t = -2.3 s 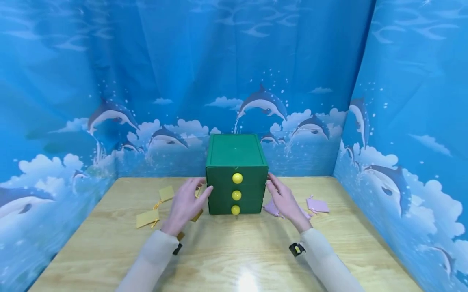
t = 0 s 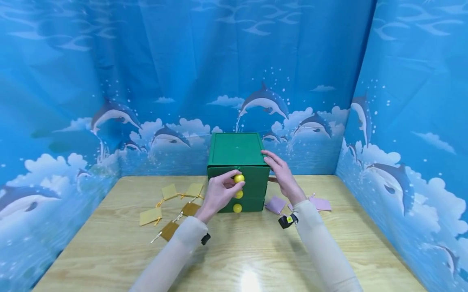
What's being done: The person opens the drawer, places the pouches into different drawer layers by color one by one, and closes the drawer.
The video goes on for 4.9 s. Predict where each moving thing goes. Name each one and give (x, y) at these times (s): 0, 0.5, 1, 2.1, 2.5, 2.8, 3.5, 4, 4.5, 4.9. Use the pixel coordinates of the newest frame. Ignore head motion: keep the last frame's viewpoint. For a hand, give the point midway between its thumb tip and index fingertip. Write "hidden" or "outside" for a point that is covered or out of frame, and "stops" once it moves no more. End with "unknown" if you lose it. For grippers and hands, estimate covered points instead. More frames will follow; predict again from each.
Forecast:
left hand: (244, 179) (244, 183) (243, 189) (245, 200) (242, 199) (234, 195) (206, 189) (195, 192) (187, 206) (175, 221)

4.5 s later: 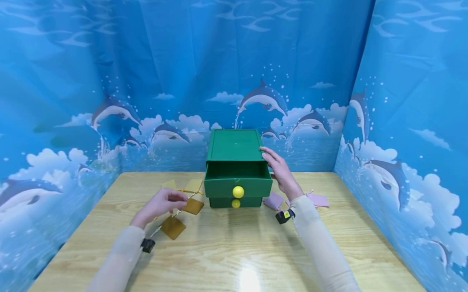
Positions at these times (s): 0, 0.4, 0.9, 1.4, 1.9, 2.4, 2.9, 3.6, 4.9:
brown drawstring pouch: (173, 228) (173, 228) (174, 228) (174, 228) (170, 224) (173, 206) (179, 194) (186, 176) (209, 155)
left hand: (186, 202) (174, 216) (170, 225) (171, 224) (171, 213) (174, 195) (179, 184) (180, 168) (200, 147)

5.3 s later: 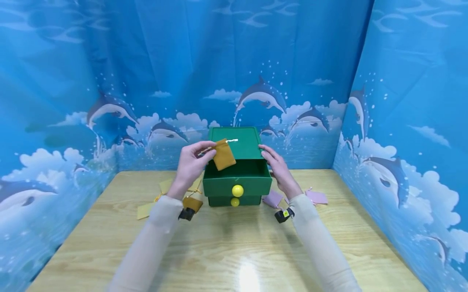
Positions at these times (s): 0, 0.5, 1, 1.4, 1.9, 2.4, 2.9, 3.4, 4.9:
brown drawstring pouch: (223, 155) (238, 162) (242, 164) (246, 168) (249, 170) (251, 170) (248, 175) stops
left hand: (215, 148) (232, 152) (238, 154) (241, 159) (246, 161) (247, 163) (244, 159) (232, 156) (198, 172)

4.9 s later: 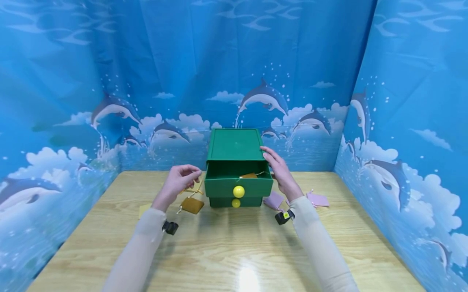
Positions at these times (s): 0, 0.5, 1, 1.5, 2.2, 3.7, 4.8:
brown drawstring pouch: (192, 205) (192, 205) (192, 205) (193, 206) (192, 208) (193, 184) (197, 160)
left hand: (200, 173) (194, 184) (190, 198) (188, 202) (188, 207) (188, 184) (191, 162)

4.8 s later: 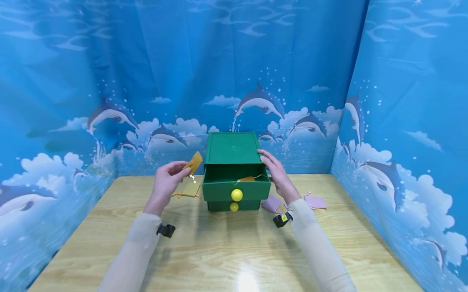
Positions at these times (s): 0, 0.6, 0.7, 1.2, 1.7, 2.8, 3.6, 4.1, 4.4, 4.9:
brown drawstring pouch: (195, 163) (199, 155) (201, 154) (216, 156) (229, 163) (240, 173) (237, 180) stops
left hand: (189, 166) (193, 158) (194, 157) (209, 159) (220, 165) (232, 172) (228, 165) (227, 167) (226, 169) (228, 178)

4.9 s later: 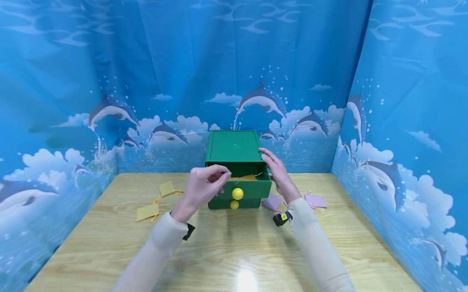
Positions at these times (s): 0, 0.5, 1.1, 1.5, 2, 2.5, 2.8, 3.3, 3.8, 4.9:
left hand: (230, 176) (235, 191) (240, 195) (241, 193) (241, 189) (240, 186) (239, 184) (239, 178) (239, 174) (239, 190)

